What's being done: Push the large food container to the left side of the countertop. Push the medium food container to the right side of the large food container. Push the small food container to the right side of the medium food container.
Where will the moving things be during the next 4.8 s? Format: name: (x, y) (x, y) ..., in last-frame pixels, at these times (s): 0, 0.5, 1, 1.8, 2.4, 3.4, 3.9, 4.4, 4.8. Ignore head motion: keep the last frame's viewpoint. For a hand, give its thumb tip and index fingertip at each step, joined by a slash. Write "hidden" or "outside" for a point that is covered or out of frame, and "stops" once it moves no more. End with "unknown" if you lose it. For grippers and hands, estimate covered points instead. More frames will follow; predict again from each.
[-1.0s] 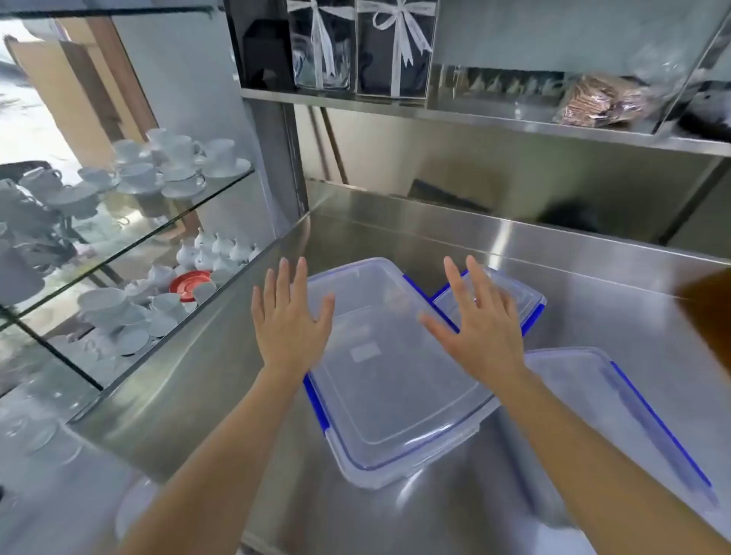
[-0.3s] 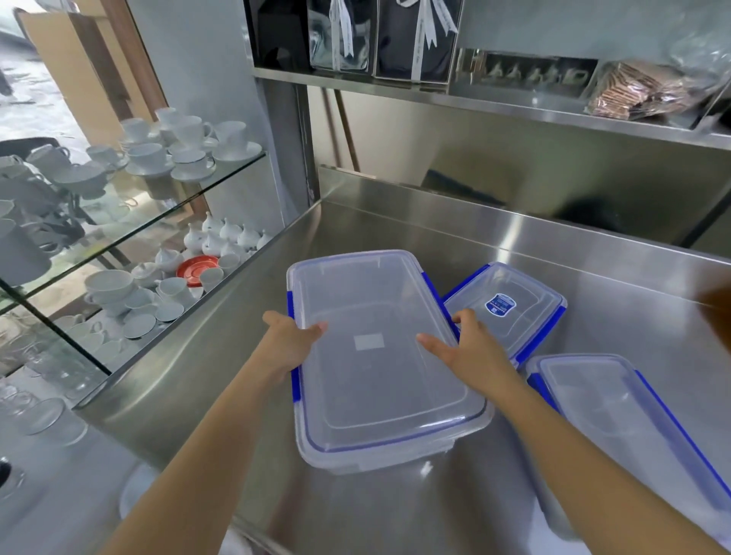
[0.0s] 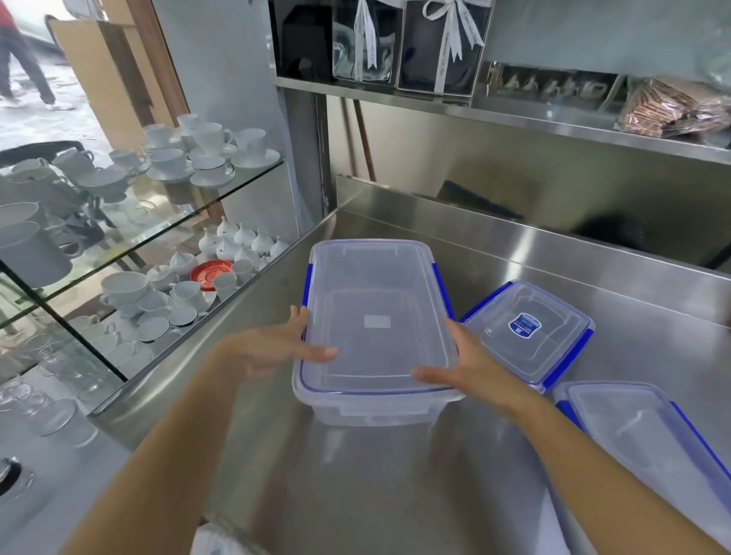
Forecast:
large clear food container with blue clips: (375, 324) (375, 300) (389, 246) (385, 241) stops
small clear food container with blue label: (525, 332) (525, 332) (525, 332) (525, 332) (522, 330) (503, 266) stops
medium clear food container with blue clips: (645, 458) (645, 458) (645, 458) (645, 458) (645, 458) (645, 458) (645, 458) (605, 485) (598, 464)
left hand: (350, 362)/(327, 307) (326, 375)/(315, 287) (356, 283)/(328, 232) (406, 265)/(389, 234) (509, 364)/(488, 315) (495, 293)/(480, 257) (563, 371)/(530, 332) (628, 457)/(572, 385) (621, 522)/(582, 390)
right hand: (409, 371)/(429, 317) (410, 381)/(439, 293) (391, 293)/(433, 249) (449, 288)/(477, 265) (545, 330)/(574, 326) (510, 305)/(527, 269) (582, 344)/(602, 325) (660, 424)/(670, 424) (669, 471)/(677, 416)

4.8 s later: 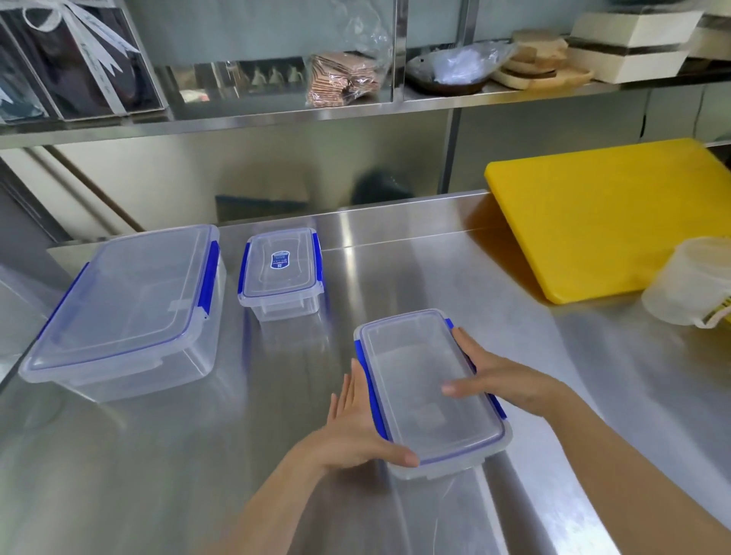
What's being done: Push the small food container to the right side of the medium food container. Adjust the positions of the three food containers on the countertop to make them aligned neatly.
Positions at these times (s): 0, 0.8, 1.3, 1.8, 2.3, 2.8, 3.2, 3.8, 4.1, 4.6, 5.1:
large clear food container with blue clips: (130, 307) (130, 307) (130, 307) (130, 307) (130, 307) (130, 307) (130, 307) (130, 307) (130, 307) (130, 307) (145, 301)
small clear food container with blue label: (281, 269) (281, 269) (281, 269) (281, 269) (281, 269) (281, 269) (281, 267) (304, 264) (320, 264) (323, 255) (313, 254)
medium clear food container with blue clips: (428, 389) (390, 299) (374, 258) (401, 252) (449, 252) (458, 251) stops
left hand: (422, 456)/(371, 353) (373, 334)/(349, 337) (360, 280)/(337, 265) (388, 260)/(368, 260) (442, 259)/(427, 262) (451, 256)/(433, 256) (320, 236)/(298, 230) (291, 263)/(278, 263) (308, 266)/(292, 266) (294, 250)/(272, 246) (78, 315)/(39, 322)
right hand: (434, 389)/(435, 332) (399, 303)/(410, 271) (380, 258)/(395, 239) (422, 256)/(432, 252) (482, 243)/(485, 245) (493, 240)/(494, 245) (417, 225)/(427, 214) (314, 267)/(334, 246) (331, 267)/(348, 247) (336, 257)/(350, 238) (178, 291)/(203, 294)

